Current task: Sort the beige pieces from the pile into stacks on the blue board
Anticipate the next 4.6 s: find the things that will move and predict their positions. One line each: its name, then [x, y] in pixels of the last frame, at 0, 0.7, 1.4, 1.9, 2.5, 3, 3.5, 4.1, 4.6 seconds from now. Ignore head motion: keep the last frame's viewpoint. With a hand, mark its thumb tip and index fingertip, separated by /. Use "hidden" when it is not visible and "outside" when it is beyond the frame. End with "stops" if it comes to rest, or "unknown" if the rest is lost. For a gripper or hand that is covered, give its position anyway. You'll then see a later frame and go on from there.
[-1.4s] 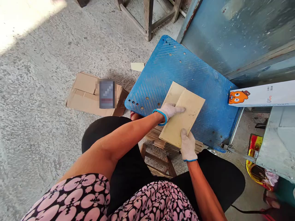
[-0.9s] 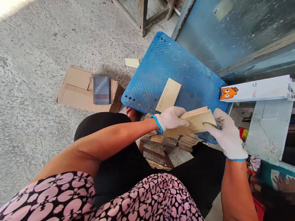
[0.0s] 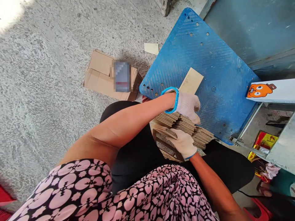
bunch of beige wooden sheets: [170, 134] [160, 128] hidden hidden hidden hidden hidden hidden hidden
bunch of beige wooden sheets: [190, 85] [190, 85] [193, 88] [194, 88] [211, 86] [227, 111] [235, 169] [217, 171] [179, 156]
left hand: [193, 115]/[193, 113] [184, 107]/[183, 105] unknown
right hand: [167, 136]/[169, 131] [160, 131]/[161, 129] [186, 106]/[186, 103] [188, 102]/[186, 102] [206, 95]/[200, 101] [210, 127]/[206, 124] unknown

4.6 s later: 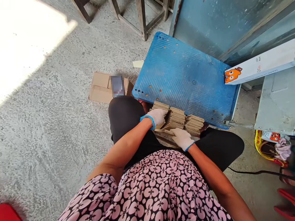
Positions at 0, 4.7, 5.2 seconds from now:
left hand: [162, 121]/[167, 116] [177, 132]/[176, 132] [173, 131]/[172, 129]
right hand: [172, 137]/[170, 134] [182, 134]/[180, 138] [174, 131]/[174, 134]

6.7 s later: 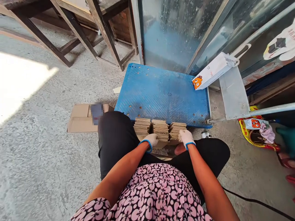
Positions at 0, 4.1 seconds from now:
left hand: [157, 141]/[157, 140] [143, 129]/[143, 126]
right hand: [179, 129]/[177, 132] [150, 134]/[152, 136]

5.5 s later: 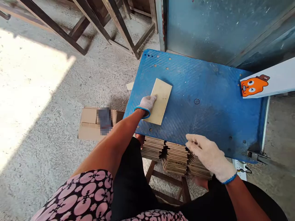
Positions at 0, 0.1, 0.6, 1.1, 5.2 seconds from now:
beige wooden sheet: [159, 101] [159, 103] [157, 106] [158, 107] [169, 95]
left hand: [156, 96]/[153, 103] [157, 98]/[154, 105] [156, 101]/[154, 107] [159, 107]/[151, 104] [168, 121]/[172, 121]
right hand: [189, 144]/[187, 138] [184, 147]/[182, 141] [178, 152]/[175, 149] [175, 154]/[174, 151] [178, 134]/[177, 129]

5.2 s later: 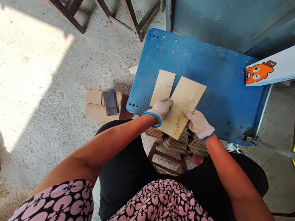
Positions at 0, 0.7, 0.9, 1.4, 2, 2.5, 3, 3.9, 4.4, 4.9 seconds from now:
speckled beige wooden sheet: [182, 107] [161, 88] [161, 88] [163, 89] [164, 90] [164, 89] [164, 88] [158, 84] stops
speckled beige wooden sheet: hidden hidden hidden hidden hidden hidden hidden hidden [163, 145] [155, 145]
left hand: [173, 102]/[176, 103] [154, 85]/[156, 85] unknown
right hand: [182, 112]/[181, 110] [179, 115]/[177, 119] [180, 117]/[177, 120] [178, 118]/[177, 122] [176, 119]/[177, 125] [175, 121]/[173, 124] [178, 119]/[176, 121] [163, 140]/[166, 138] [162, 139]/[166, 143] [157, 149]/[160, 150]

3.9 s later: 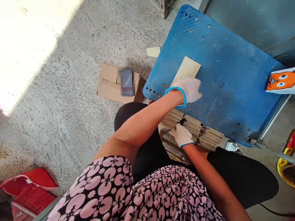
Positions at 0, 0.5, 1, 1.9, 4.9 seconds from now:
speckled beige wooden sheet: hidden [173, 134] [165, 133] [200, 102] [183, 80]
left hand: [200, 95]/[197, 89] [195, 91]/[194, 84] [194, 91]/[191, 86] [210, 84]/[202, 97] unknown
right hand: [174, 129]/[177, 128] [173, 128]/[176, 132] [167, 137]/[169, 138] [228, 100]/[231, 101] [173, 80]/[192, 80]

